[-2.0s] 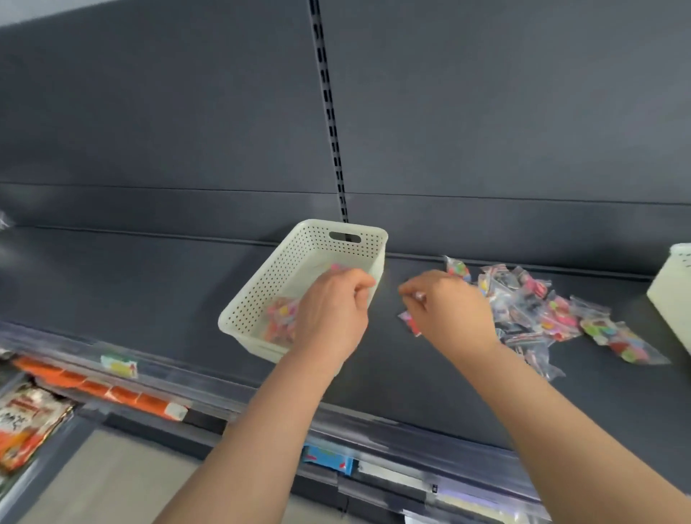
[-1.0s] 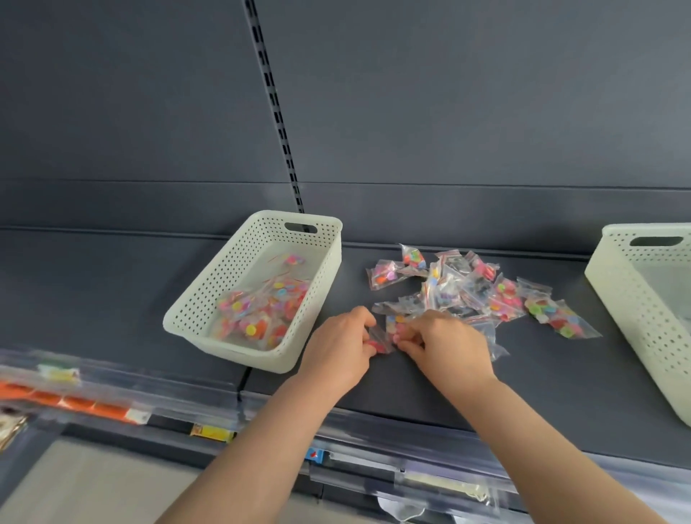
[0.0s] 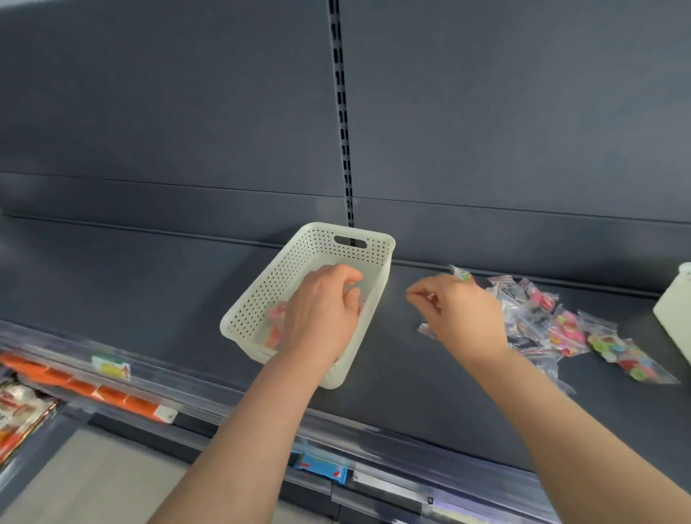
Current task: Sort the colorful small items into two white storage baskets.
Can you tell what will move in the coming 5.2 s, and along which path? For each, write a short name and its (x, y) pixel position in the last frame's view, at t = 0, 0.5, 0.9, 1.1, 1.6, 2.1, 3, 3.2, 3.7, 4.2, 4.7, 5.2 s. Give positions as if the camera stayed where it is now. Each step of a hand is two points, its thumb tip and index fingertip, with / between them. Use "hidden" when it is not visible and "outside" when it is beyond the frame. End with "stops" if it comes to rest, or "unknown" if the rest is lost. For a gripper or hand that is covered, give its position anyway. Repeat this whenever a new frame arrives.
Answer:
small zip bag of metal pieces: hidden (479, 345) (486, 356) (519, 346) outside hidden hidden hidden hidden hidden hidden hidden
small zip bag of metal clips: (552, 371) (551, 375) (554, 364) (597, 364) outside hidden hidden hidden hidden hidden hidden hidden
small bag of pink and yellow buttons: (567, 330) (567, 330) (567, 330) (567, 330) hidden hidden (574, 334) (577, 341) (552, 340) (384, 276) hidden hidden
small bag of green and red buttons: (644, 366) (644, 366) (644, 366) (644, 366) (644, 366) (644, 366) (600, 370) (604, 382) (602, 381) (460, 319) (335, 291) hidden
left hand: (350, 283)/(356, 269) (484, 349)/(458, 325) (469, 340)/(468, 332) (497, 332)/(494, 324) outside outside (574, 333)/(590, 309) (574, 351)/(580, 330) (561, 341)/(560, 347) (381, 275)/(385, 275) (312, 307)/(323, 298) (463, 322)/(473, 315)
right hand: (415, 293)/(410, 296) (545, 353)/(540, 354) (550, 375)/(545, 379) (573, 356)/(568, 361) outside outside (623, 418)/(620, 400) (636, 430)/(634, 419) (638, 400)/(630, 400) (483, 342)/(481, 343) (350, 290)/(340, 278) (521, 342)/(504, 332)

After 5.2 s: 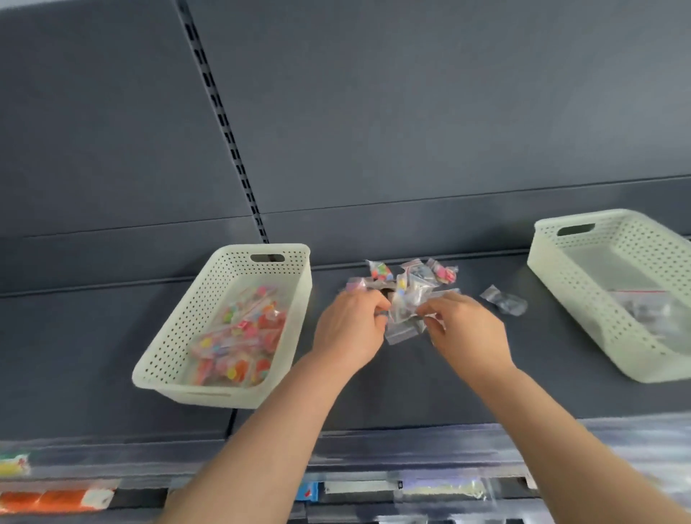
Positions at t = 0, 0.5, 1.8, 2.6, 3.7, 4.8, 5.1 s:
small clear bag of gray pieces: (504, 301) (504, 301) (504, 301) (510, 288) hidden hidden hidden
small clear zip bag of dark fasteners: (391, 326) (391, 326) (391, 326) (391, 326) (391, 326) (399, 330) (419, 306)
small clear bag of black buttons: hidden hidden (407, 312) (407, 312) (407, 312) (416, 313) (446, 290)
left hand: (380, 309)/(388, 301) (395, 301)/(402, 304) (519, 275)/(526, 271) (438, 307)/(442, 298) (493, 284)/(504, 282) (384, 325)/(388, 323) (405, 304)/(407, 308)
right hand: (431, 315)/(417, 309) (470, 300)/(462, 287) (613, 279)/(598, 272) (526, 287)/(511, 285) (558, 289)/(547, 283) (436, 305)/(432, 311) (479, 285)/(473, 288)

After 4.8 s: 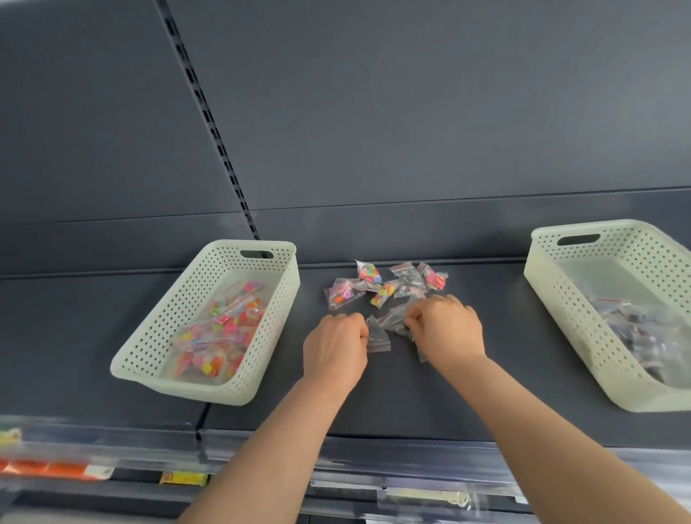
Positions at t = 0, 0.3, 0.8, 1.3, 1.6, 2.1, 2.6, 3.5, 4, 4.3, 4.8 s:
small clear zip bag of dark fasteners: (377, 335) (396, 312) (590, 297) hidden hidden hidden hidden hidden hidden hidden hidden
small clear bag of black buttons: (397, 319) (426, 298) (646, 329) hidden hidden hidden hidden hidden hidden hidden hidden
small bag of red and orange buttons: (442, 347) (442, 347) (442, 347) (442, 347) (442, 347) (438, 347) (425, 332) hidden hidden hidden hidden
small bag of yellow and blue buttons: (384, 293) (384, 293) (384, 293) (384, 293) (384, 293) (385, 283) (391, 280) hidden hidden hidden hidden
small bag of pink and purple buttons: (342, 293) (342, 293) (342, 293) (342, 293) (342, 293) (342, 293) (342, 293) (342, 293) (341, 306) (340, 314) (339, 328)
small bag of multicolored buttons: (368, 273) (368, 273) (368, 273) (368, 273) (368, 273) (368, 273) (368, 273) (368, 273) (371, 273) (375, 294) (370, 302)
left hand: (359, 330)/(365, 328) (380, 310)/(383, 314) (575, 282)/(575, 286) (490, 298)/(496, 294) (389, 310)/(394, 305) (391, 294)/(368, 285) (376, 281)/(381, 278) (291, 287)/(300, 280) (352, 290)/(369, 269) (359, 321)/(377, 297) (336, 325)/(337, 321)
right hand: (415, 312)/(412, 317) (457, 295)/(451, 298) outside (574, 314)/(563, 306) (471, 325)/(464, 320) (436, 344)/(443, 338) (431, 327)/(429, 332) (341, 296)/(332, 294) (430, 303)/(419, 297) (413, 296)/(396, 291) (386, 309)/(380, 315)

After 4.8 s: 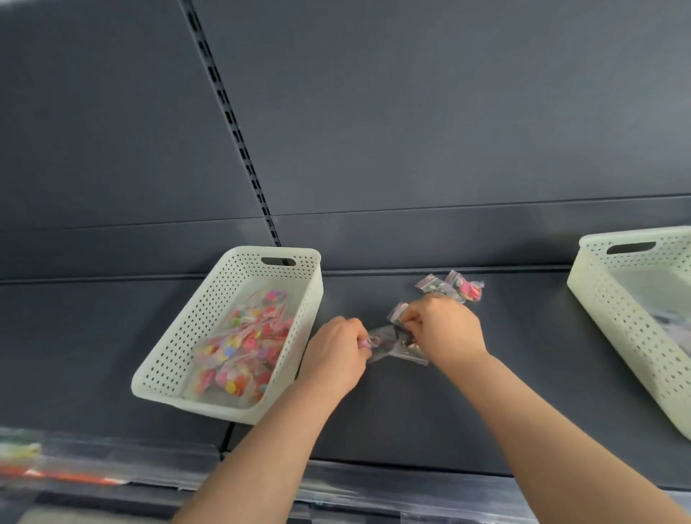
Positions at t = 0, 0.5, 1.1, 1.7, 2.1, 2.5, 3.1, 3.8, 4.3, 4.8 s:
small bag of pink and purple buttons: (367, 342) (276, 316) hidden hidden hidden hidden hidden hidden hidden hidden
small bag of multicolored buttons: (399, 314) (339, 292) hidden hidden hidden hidden hidden hidden hidden hidden
small clear bag of dark items: (383, 340) (383, 340) (383, 340) (388, 331) (492, 315) (690, 299) hidden hidden hidden hidden
small zip bag of metal pieces: (410, 352) (410, 352) (410, 352) (419, 350) (585, 308) outside hidden hidden hidden hidden
small zip bag of metal rings: (461, 327) (461, 327) (461, 327) (461, 327) (461, 327) (461, 327) (461, 327) (480, 345) (494, 353) outside
small zip bag of silver pieces: (435, 286) (435, 286) (435, 286) (435, 286) (435, 286) (435, 286) (441, 294) (436, 302) (438, 323) (557, 299)
left hand: (366, 340)/(366, 335) (270, 319)/(269, 303) (345, 319)/(355, 309) (371, 329)/(373, 337) (483, 314)/(485, 319) outside (442, 312)/(452, 291) (441, 325)/(434, 291) (421, 321)/(434, 325) (558, 288)/(565, 298)
right hand: (419, 323)/(413, 329) (348, 294)/(342, 298) (399, 314)/(390, 315) (437, 341)/(426, 344) (616, 300)/(606, 304) outside (593, 341)/(588, 338) (492, 340)/(485, 340) (511, 350)/(503, 349) outside

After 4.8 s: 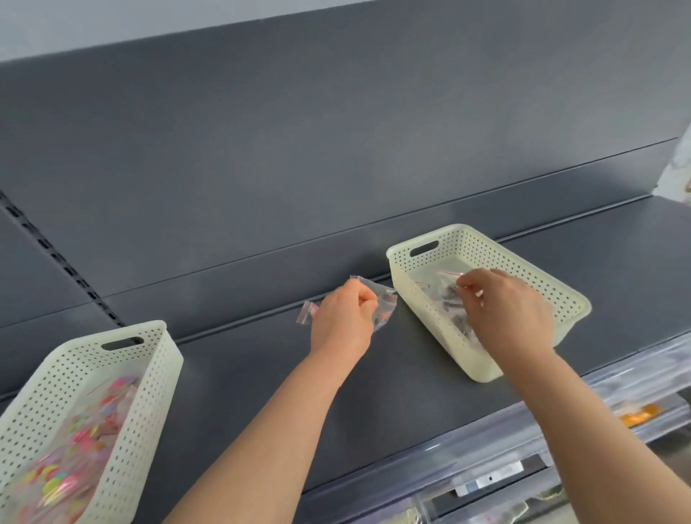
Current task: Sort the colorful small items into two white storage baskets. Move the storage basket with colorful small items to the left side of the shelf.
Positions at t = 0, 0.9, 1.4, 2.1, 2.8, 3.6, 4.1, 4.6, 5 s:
white perforated basket of colorful button bags: (81, 427) (81, 427) (81, 427) (107, 429) (148, 407) outside outside hidden hidden
small bag of bright pink buttons: (308, 313) (312, 308) (245, 317) hidden hidden hidden hidden hidden hidden
left hand: (363, 294)/(370, 301) (328, 328)/(338, 313) (239, 314)/(246, 300) (7, 460)/outside (44, 433)/(39, 426) outside unknown
right hand: (466, 281)/(460, 279) (439, 310)/(430, 304) (327, 341)/(317, 336) (102, 421)/(135, 384) (184, 368)/(173, 353) (17, 448)/outside outside unknown

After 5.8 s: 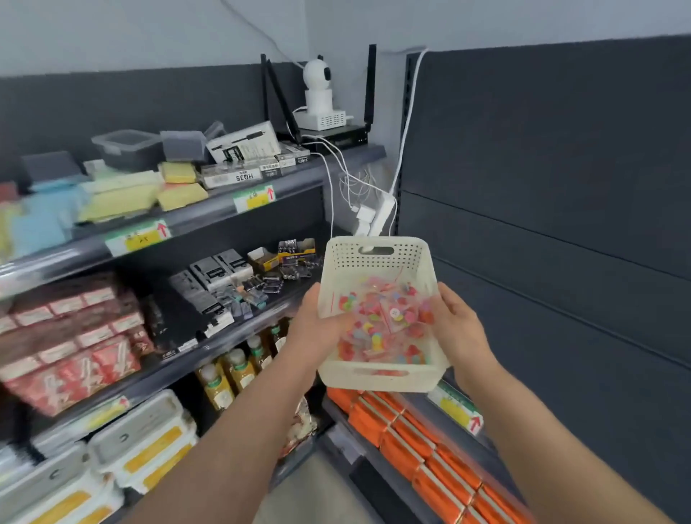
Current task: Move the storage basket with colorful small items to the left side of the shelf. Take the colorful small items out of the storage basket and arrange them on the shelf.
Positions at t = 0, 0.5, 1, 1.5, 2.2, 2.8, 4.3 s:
white perforated basket of colorful button bags: (381, 313) (401, 275) (392, 270) (381, 262) stops
small bag of pink and mixed-color buttons: hidden hidden hidden hidden (461, 284) (505, 313) (494, 297)
left hand: (357, 314)/(344, 284) (384, 267)/(381, 247) (375, 259)/(370, 237) (392, 257)/(394, 249) (462, 267)/(465, 271) (496, 297)/(499, 301) (496, 310)/(503, 292)
right hand: (429, 293)/(415, 284) (440, 267)/(431, 259) (409, 261)/(419, 257) (424, 276)/(433, 278) (489, 273)/(481, 277) (513, 310)/(524, 311) (511, 324)/(521, 321)

